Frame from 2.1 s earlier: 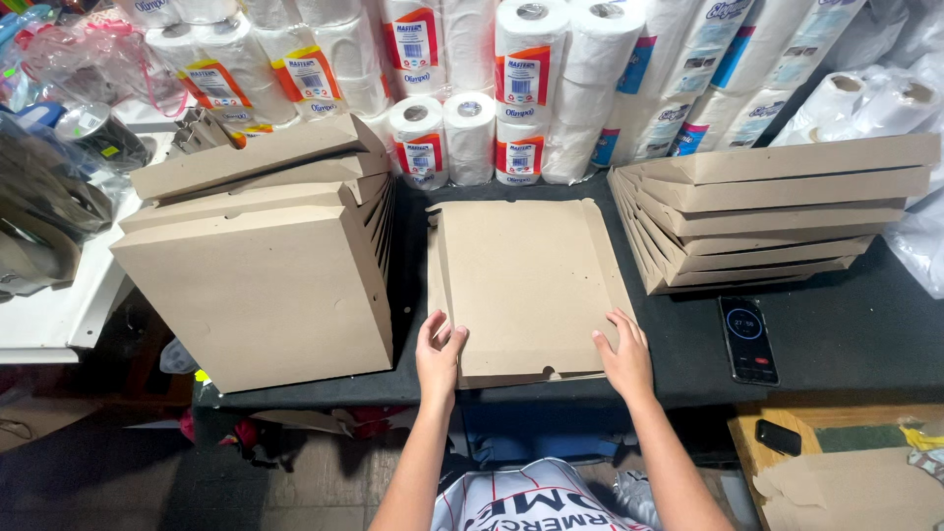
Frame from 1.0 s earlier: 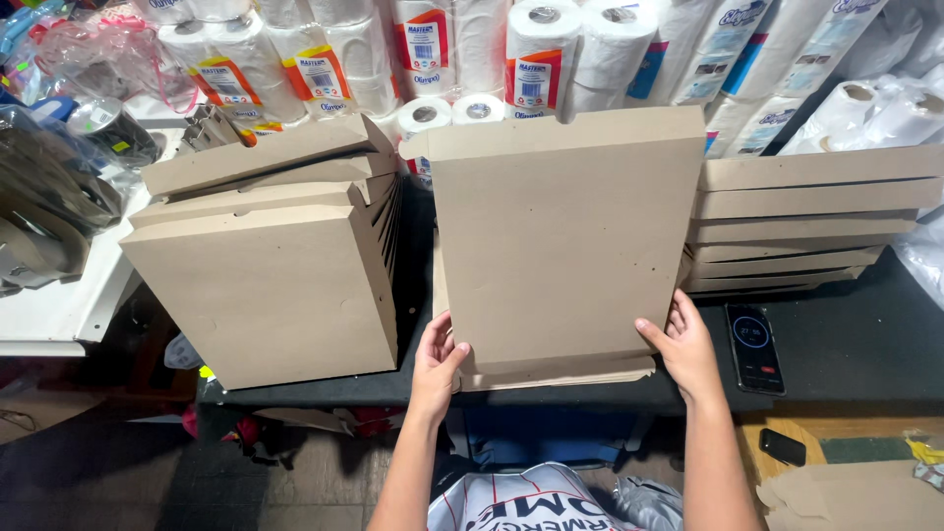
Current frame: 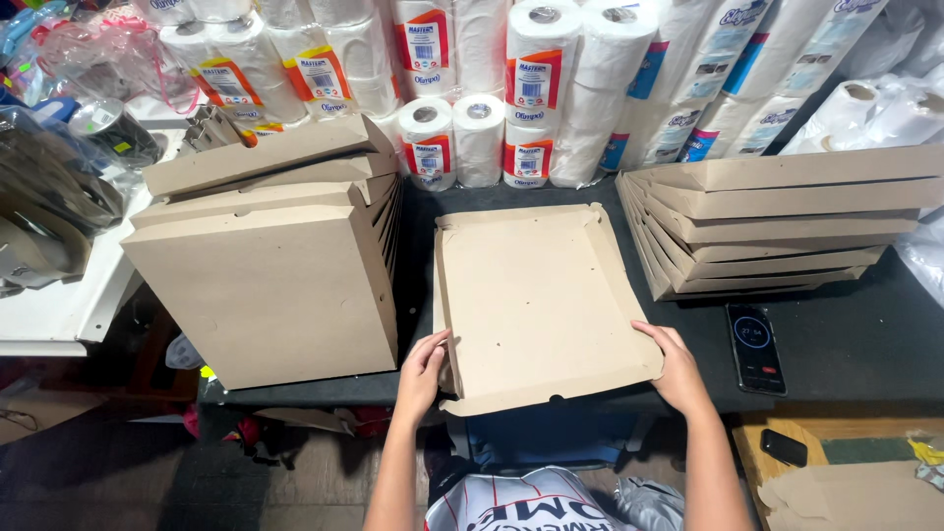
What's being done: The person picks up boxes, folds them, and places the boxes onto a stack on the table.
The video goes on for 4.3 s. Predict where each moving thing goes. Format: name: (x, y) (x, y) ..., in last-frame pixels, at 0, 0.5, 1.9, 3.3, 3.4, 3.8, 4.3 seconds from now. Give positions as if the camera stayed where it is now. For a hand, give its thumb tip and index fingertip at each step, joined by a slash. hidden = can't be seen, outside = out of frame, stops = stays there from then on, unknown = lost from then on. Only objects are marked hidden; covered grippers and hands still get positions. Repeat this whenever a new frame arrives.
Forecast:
brown cardboard pizza box: (541, 310) (537, 305) (540, 296) (514, 273) stops
left hand: (440, 349)/(451, 329) (531, 437)/(535, 394) (502, 412)/(506, 399) (557, 368)/(555, 369) (559, 369)/(556, 369) (548, 366)/(555, 368) (544, 367)/(556, 365)
right hand: (640, 371)/(633, 322) (646, 382)/(647, 369) (656, 334)/(664, 324) (566, 372)/(568, 369) (568, 375)/(569, 370) (556, 367)/(562, 351) (558, 364)/(559, 353)

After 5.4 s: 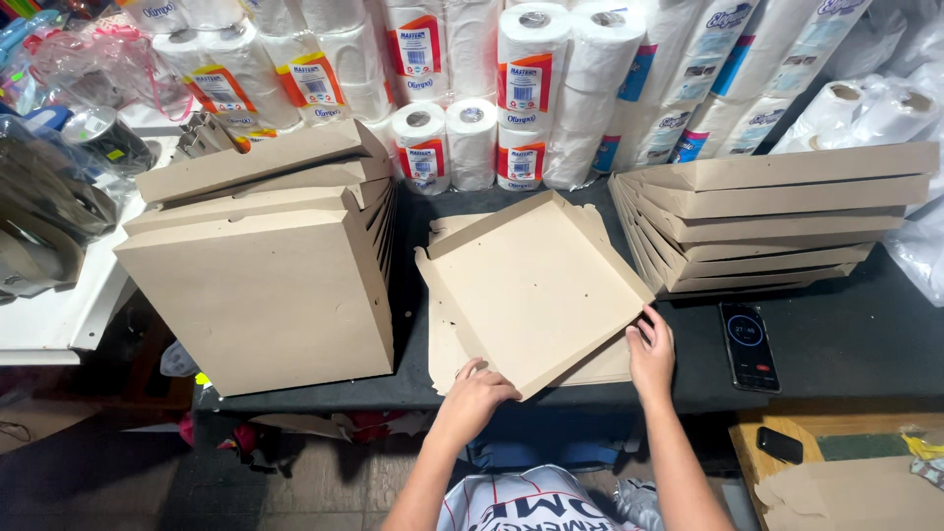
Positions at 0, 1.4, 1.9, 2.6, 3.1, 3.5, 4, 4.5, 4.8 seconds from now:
brown cardboard pizza box: (534, 292) (530, 283) (529, 282) (524, 282) (520, 283) (518, 286) (511, 292) (533, 292) (542, 302)
left hand: (498, 395)/(516, 400) (558, 382)/(561, 382) (537, 384)/(541, 379) (564, 376)/(564, 377) (564, 374)/(564, 373) (568, 373)/(566, 372) (574, 373)/(574, 370) (528, 392)/(528, 376) (495, 403)/(520, 411)
right hand: (632, 327)/(644, 306) (579, 392)/(581, 390) (566, 382)/(581, 384) (573, 377)/(574, 370) (580, 371)/(579, 363) (580, 371)/(583, 361) (585, 368)/(584, 360) (639, 343)/(645, 328) (658, 325)/(665, 311)

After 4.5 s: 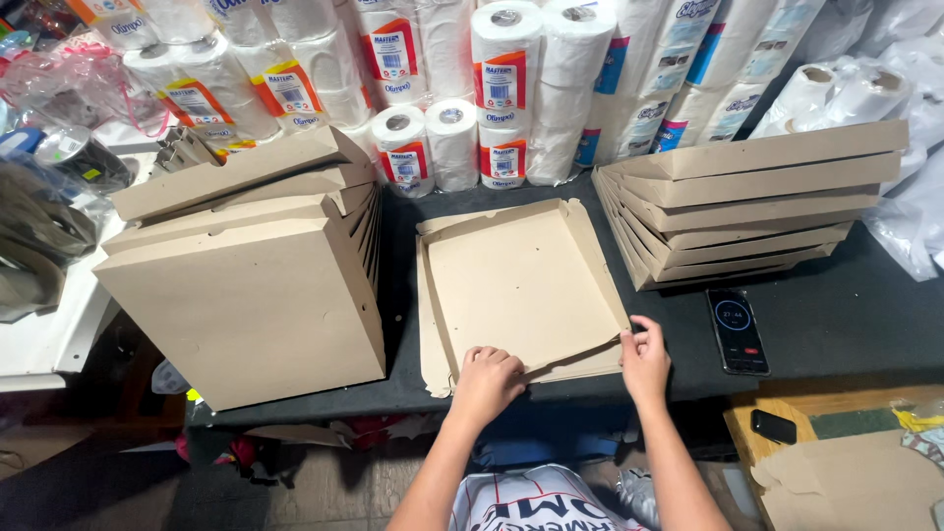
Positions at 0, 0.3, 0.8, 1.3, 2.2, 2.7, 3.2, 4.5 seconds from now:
brown cardboard pizza box: (521, 289) (530, 299) (507, 281) (503, 276) (501, 276) (511, 268) (535, 252) (786, 112)
left hand: (520, 388)/(520, 373) (488, 401)/(513, 408) (555, 381)/(557, 380) (562, 371)/(562, 367) (537, 361)/(539, 360) (474, 334)/(477, 332) (446, 309)/(446, 311) (630, 137)/(630, 116)
right hand: (627, 334)/(633, 319) (645, 315)/(651, 301) (565, 356)/(575, 333) (568, 367)/(572, 355) (566, 360)/(568, 347) (608, 339)/(621, 324) (587, 295)/(651, 260) (875, 103)/(912, 29)

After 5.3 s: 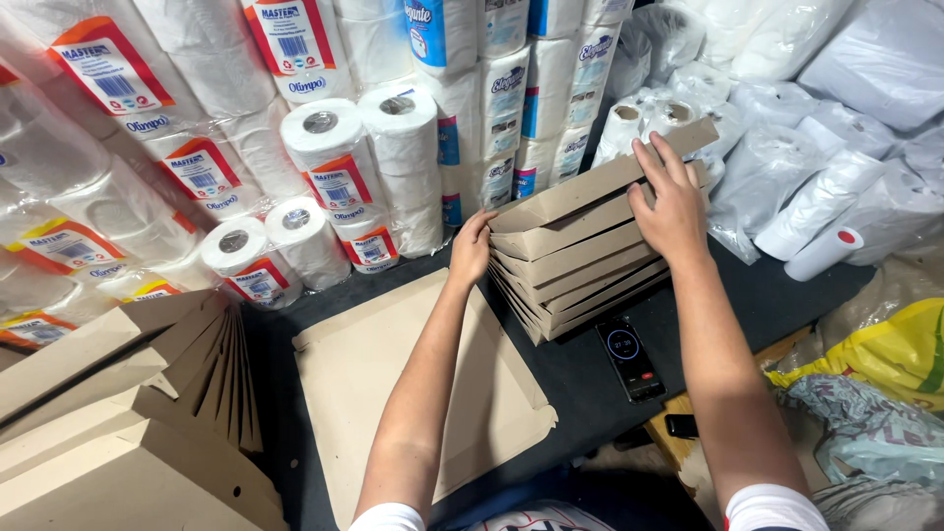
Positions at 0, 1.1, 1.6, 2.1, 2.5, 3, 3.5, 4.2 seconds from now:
left hand: (483, 227)/(497, 209) (379, 406)/(345, 394) (374, 450)/(332, 445) (375, 448)/(332, 446) (350, 460)/(320, 456) (332, 468)/(320, 451) (346, 460)/(329, 448) (320, 493)/(297, 461)
right hand: (635, 185)/(634, 140) (493, 359)/(491, 333) (493, 375)/(503, 348) (497, 371)/(505, 352) (480, 376)/(488, 355) (501, 364)/(498, 351) (481, 385)/(493, 351) (528, 423)/(529, 365)

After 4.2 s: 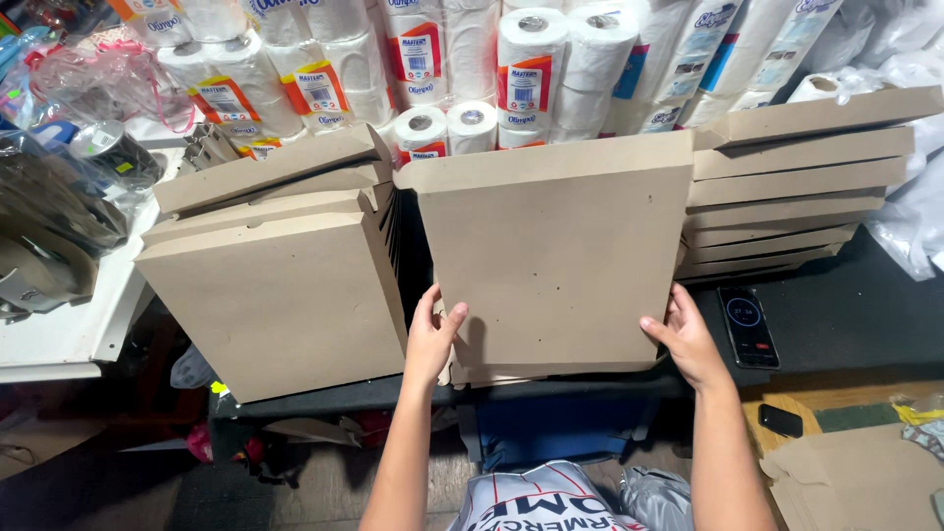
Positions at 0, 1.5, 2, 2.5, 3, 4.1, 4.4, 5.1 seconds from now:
brown cardboard pizza box: (549, 263) (530, 289) (534, 288) (533, 290) (533, 287) (534, 286) (536, 287) (543, 284)
left hand: (466, 301)/(445, 284) (538, 373)/(538, 362) (545, 358)/(543, 361) (546, 359)/(546, 360) (577, 367)/(585, 357) (622, 351)/(627, 342) (622, 349)/(627, 343) (557, 382)/(561, 363)
right hand: (640, 323)/(654, 276) (636, 358)/(633, 347) (626, 353)/(633, 349) (638, 347)/(649, 340) (629, 348)/(641, 337) (627, 345)/(643, 341) (633, 342)/(645, 340) (657, 330)/(658, 327)

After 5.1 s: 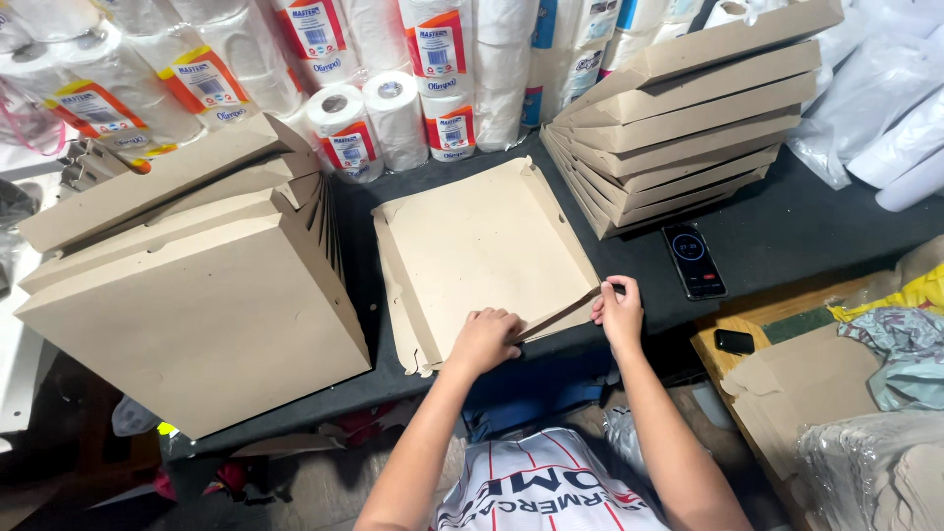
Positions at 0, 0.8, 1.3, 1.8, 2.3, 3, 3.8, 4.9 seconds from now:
brown cardboard pizza box: (487, 258) (493, 261) (491, 266) (467, 263) (472, 266) (466, 270) (471, 278) (470, 263)
left hand: (516, 354)/(517, 334) (510, 364)/(516, 373) (508, 377)/(503, 373) (503, 358)/(505, 358) (536, 346)/(538, 346) (522, 342)/(527, 337) (477, 383)/(486, 389) (523, 348)/(526, 345)
right hand: (604, 284)/(605, 280) (560, 312)/(573, 290) (515, 381)/(523, 366) (531, 357)/(538, 349) (544, 346)/(551, 338) (562, 328)/(561, 322) (564, 296)/(576, 267) (546, 338)/(552, 319)

